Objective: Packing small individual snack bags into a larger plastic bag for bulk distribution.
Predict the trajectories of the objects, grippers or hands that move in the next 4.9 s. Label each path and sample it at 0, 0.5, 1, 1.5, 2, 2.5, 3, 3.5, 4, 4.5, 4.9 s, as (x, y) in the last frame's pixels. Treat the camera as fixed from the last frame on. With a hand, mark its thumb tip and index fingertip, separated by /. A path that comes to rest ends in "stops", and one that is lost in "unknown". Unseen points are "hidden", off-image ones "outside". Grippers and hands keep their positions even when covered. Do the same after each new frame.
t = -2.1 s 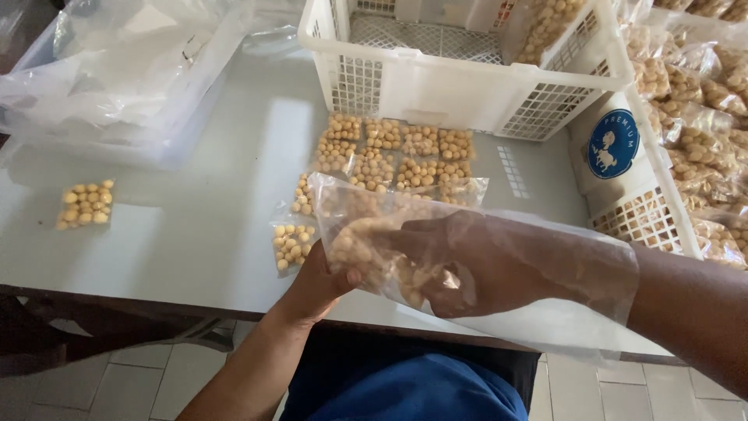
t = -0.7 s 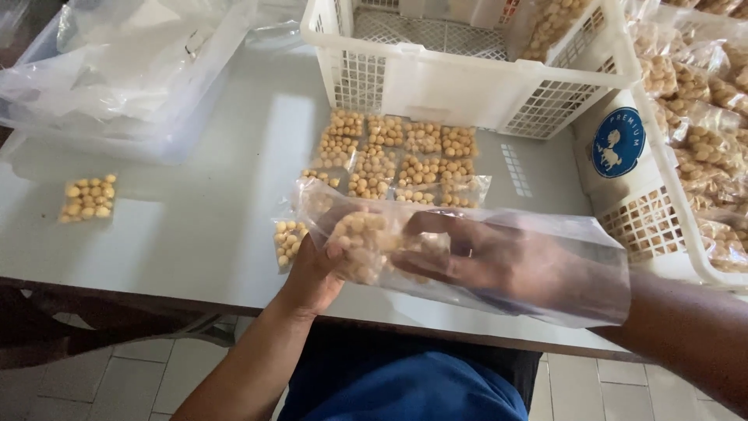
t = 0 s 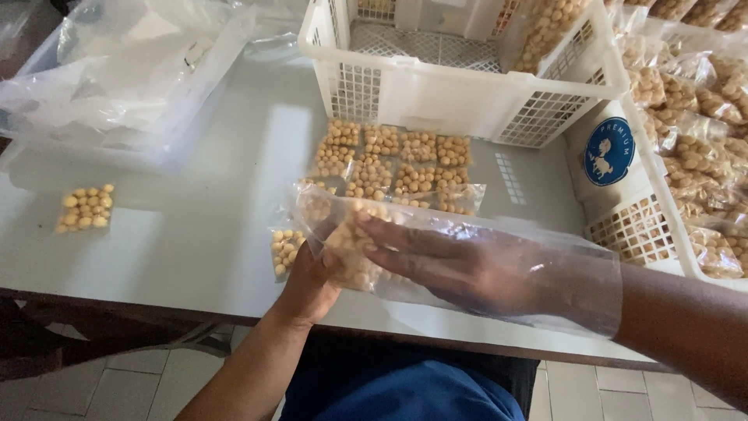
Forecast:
large clear plastic bag: (456, 260) (454, 255) (454, 262) (448, 251) (443, 254) (422, 243) (380, 193) (384, 191) (382, 198) (409, 231) (404, 231)
small packet of snack balls: (356, 243) (347, 241) (347, 250) (346, 250) (340, 251) (337, 239) (307, 219) (310, 217) (317, 219) (330, 231) (325, 232)
small packet of snack balls: hidden hidden hidden hidden hidden (451, 268) (451, 268) (477, 301) (564, 227) (616, 248) (593, 247)
left hand: (344, 249)/(363, 210) (333, 259)/(372, 209) (325, 257)/(368, 211) (319, 255)/(365, 221) (358, 258)/(366, 214) (309, 254)/(346, 221) (266, 234)/(303, 188) (265, 233)/(308, 186) (270, 233)/(313, 188) (303, 251)/(338, 200) (292, 253)/(333, 201)
right hand: (428, 273)/(374, 250) (380, 247)/(342, 246) (383, 275)/(337, 224) (368, 290)/(323, 226) (368, 285)/(324, 234) (440, 280)/(424, 267) (461, 307)/(446, 264) (484, 322)/(463, 297) (588, 238)/(561, 208) (612, 272)/(623, 234) (604, 258)/(598, 240)

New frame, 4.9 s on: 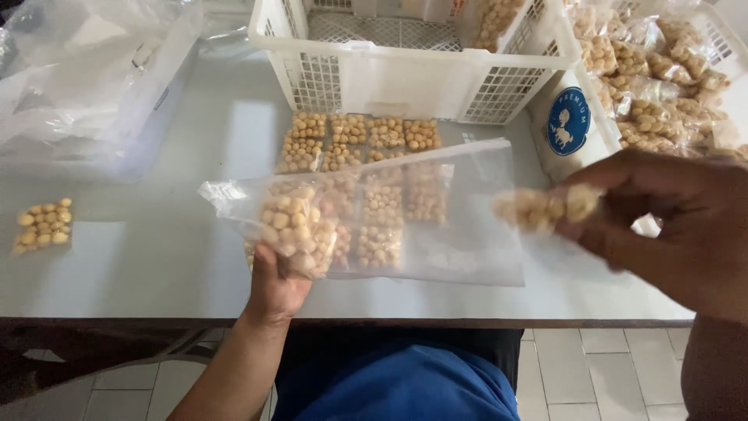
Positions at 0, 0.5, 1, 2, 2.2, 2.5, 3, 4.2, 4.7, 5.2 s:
large clear plastic bag: (374, 216) (405, 245) (414, 252) (361, 195) (346, 175) (353, 174) (347, 170) (376, 208) (395, 230) (390, 212)
small packet of snack balls: (294, 225) (305, 235) hidden hidden hidden hidden hidden hidden hidden hidden
small packet of snack balls: (546, 208) (400, 251) (307, 245) (301, 240) (293, 240) (297, 238) (295, 237) hidden hidden hidden
small packet of snack balls: (427, 203) (427, 203) (427, 203) (427, 203) (427, 203) (441, 239) (454, 274) (468, 208) (420, 234) (325, 217)
left hand: (261, 248)/(301, 193) (278, 256)/(320, 208) (279, 256)/(313, 198) (261, 238)/(304, 200) (239, 234)/(284, 191) (236, 234)/(277, 188) (237, 232)/(278, 186) (266, 242)/(309, 198) (275, 252)/(312, 202) (287, 249)/(326, 211)
right hand: (560, 219)/(554, 203) (471, 286)/(413, 237) (371, 281)/(315, 238) (485, 180)/(438, 169) (497, 105)/(487, 109) (427, 238)/(422, 210) (461, 333)/(442, 266) (544, 260)/(496, 205) (522, 292)/(431, 222) (425, 256)/(349, 187)

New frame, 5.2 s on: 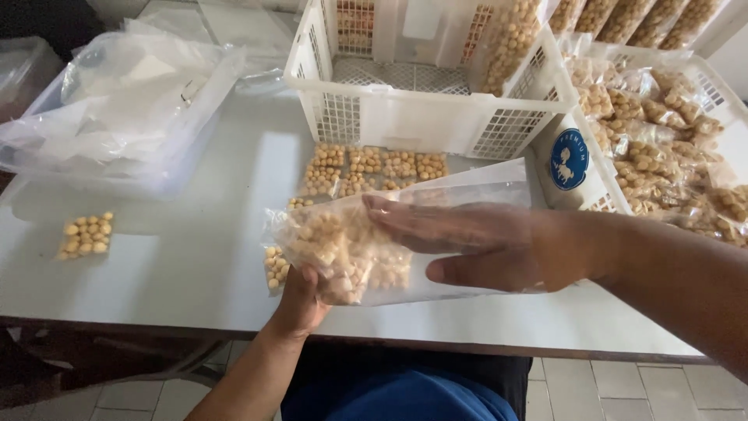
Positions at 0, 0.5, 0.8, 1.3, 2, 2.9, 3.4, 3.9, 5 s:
large clear plastic bag: (403, 237) (406, 248) (407, 247) (424, 240) (412, 235) (412, 250) (421, 252) (419, 238) (312, 175)
small packet of snack balls: (351, 234) (342, 237) (335, 238) (333, 230) (318, 234) (325, 238) (330, 244) (326, 238) hidden
left hand: (308, 267)/(343, 234) (318, 268)/(345, 221) (325, 266)/(344, 211) (322, 272)/(344, 219) (305, 258)/(341, 227) (300, 243)/(338, 239) (311, 246)/(352, 230) (312, 241)/(356, 228) (247, 211)/(282, 187)
right hand: (436, 273)/(371, 210) (397, 253)/(357, 236) (402, 248)/(376, 238) (410, 244)/(379, 228) (407, 260)/(352, 247) (400, 265)/(352, 246) (350, 245)/(332, 226) (363, 261)/(337, 234) (492, 141)/(475, 141)

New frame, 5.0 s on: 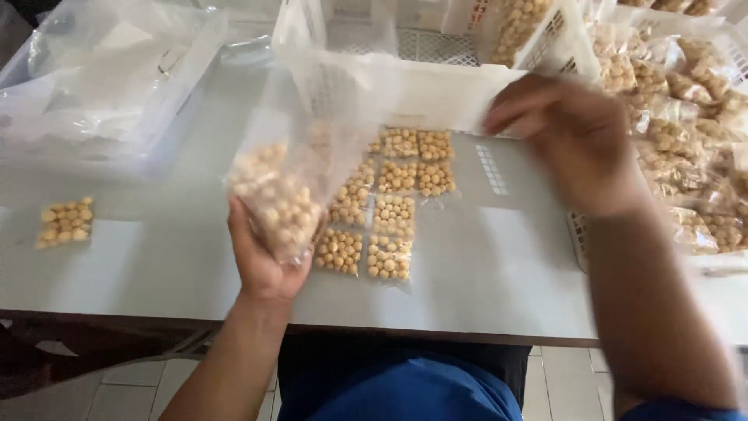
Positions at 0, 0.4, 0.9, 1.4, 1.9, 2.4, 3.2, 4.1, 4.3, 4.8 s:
large clear plastic bag: (306, 158) (317, 102) (373, 112) (395, 130) (406, 149) (404, 161) (403, 162) (397, 143) stops
small packet of snack balls: (436, 179) (446, 206) (457, 259) (496, 217) (630, 111) (494, 171) (368, 207) (365, 201) stops
left hand: (235, 199)/(274, 172) (241, 136)/(298, 131) (266, 147)/(317, 136) (280, 161)/(325, 142) (301, 180)/(330, 146) (301, 188)/(332, 149) (286, 188)/(320, 147) (272, 170)/(314, 141) stops
right hand: (511, 125)/(490, 123) (442, 247)/(444, 202) (461, 302)/(448, 262) (504, 222)/(495, 209) (639, 108)/(672, 88) (547, 153)/(525, 148) (570, 148)/(533, 133) (463, 146)/(457, 137) (450, 146)/(444, 137) (460, 142)/(452, 135)

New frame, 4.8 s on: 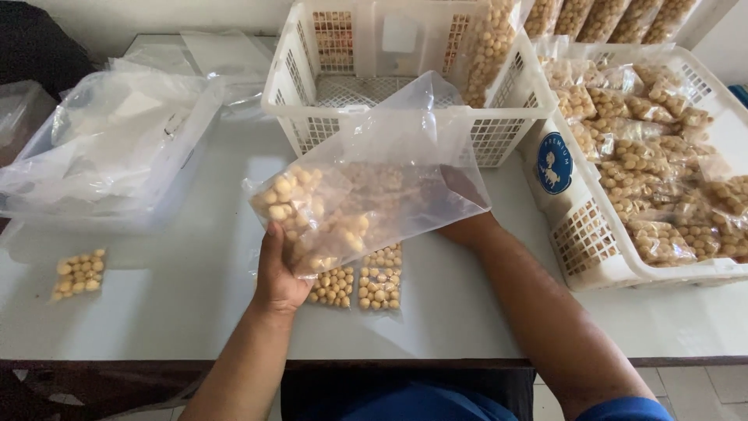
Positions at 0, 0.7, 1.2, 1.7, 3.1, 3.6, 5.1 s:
large clear plastic bag: (374, 181) (369, 180) (372, 185) (376, 203) (341, 158) (349, 169) (363, 184)
small packet of snack balls: hidden (458, 169) (517, 125) (417, 206) (324, 204) (335, 206) hidden
small packet of snack balls: (380, 289) (380, 289) (380, 289) (380, 289) (392, 308) (497, 233) (341, 219)
left hand: (267, 214)/(304, 187) (264, 211)/(301, 185) (276, 216)/(302, 184) (285, 231)/(308, 187) (250, 214)/(283, 185) (263, 215)/(292, 186) (264, 221)/(298, 195)
right hand: (438, 173)/(431, 167) (474, 159)/(463, 157) (520, 138)/(529, 129) (439, 208)/(420, 192) (411, 386)/(373, 331) (539, 228)/(524, 216) (412, 166)/(365, 143)

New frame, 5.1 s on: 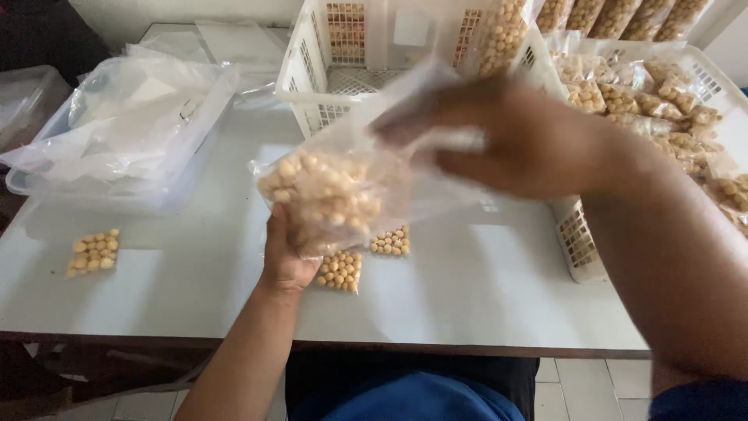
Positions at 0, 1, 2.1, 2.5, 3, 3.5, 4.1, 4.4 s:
large clear plastic bag: (374, 170) (350, 147) (392, 200) (392, 195) (391, 190) (390, 190) (396, 199) (403, 207)
small packet of snack balls: (390, 239) (396, 268) (484, 163) (386, 189) (373, 185) (376, 185) (354, 198) (351, 201)
left hand: (277, 203)/(310, 180) (256, 196)/(294, 170) (296, 215)/(322, 179) (295, 207)/(323, 180) (299, 215)/(329, 177) (297, 211)/(334, 178) (300, 203)/(326, 181) (305, 205)/(328, 186)
right hand: (429, 144)/(384, 120) (409, 358)/(386, 283) (492, 148)/(483, 131) (469, 167)/(485, 176) (382, 193)/(374, 184) (400, 176)/(408, 172) (375, 211)/(356, 179) (368, 191)/(342, 166)

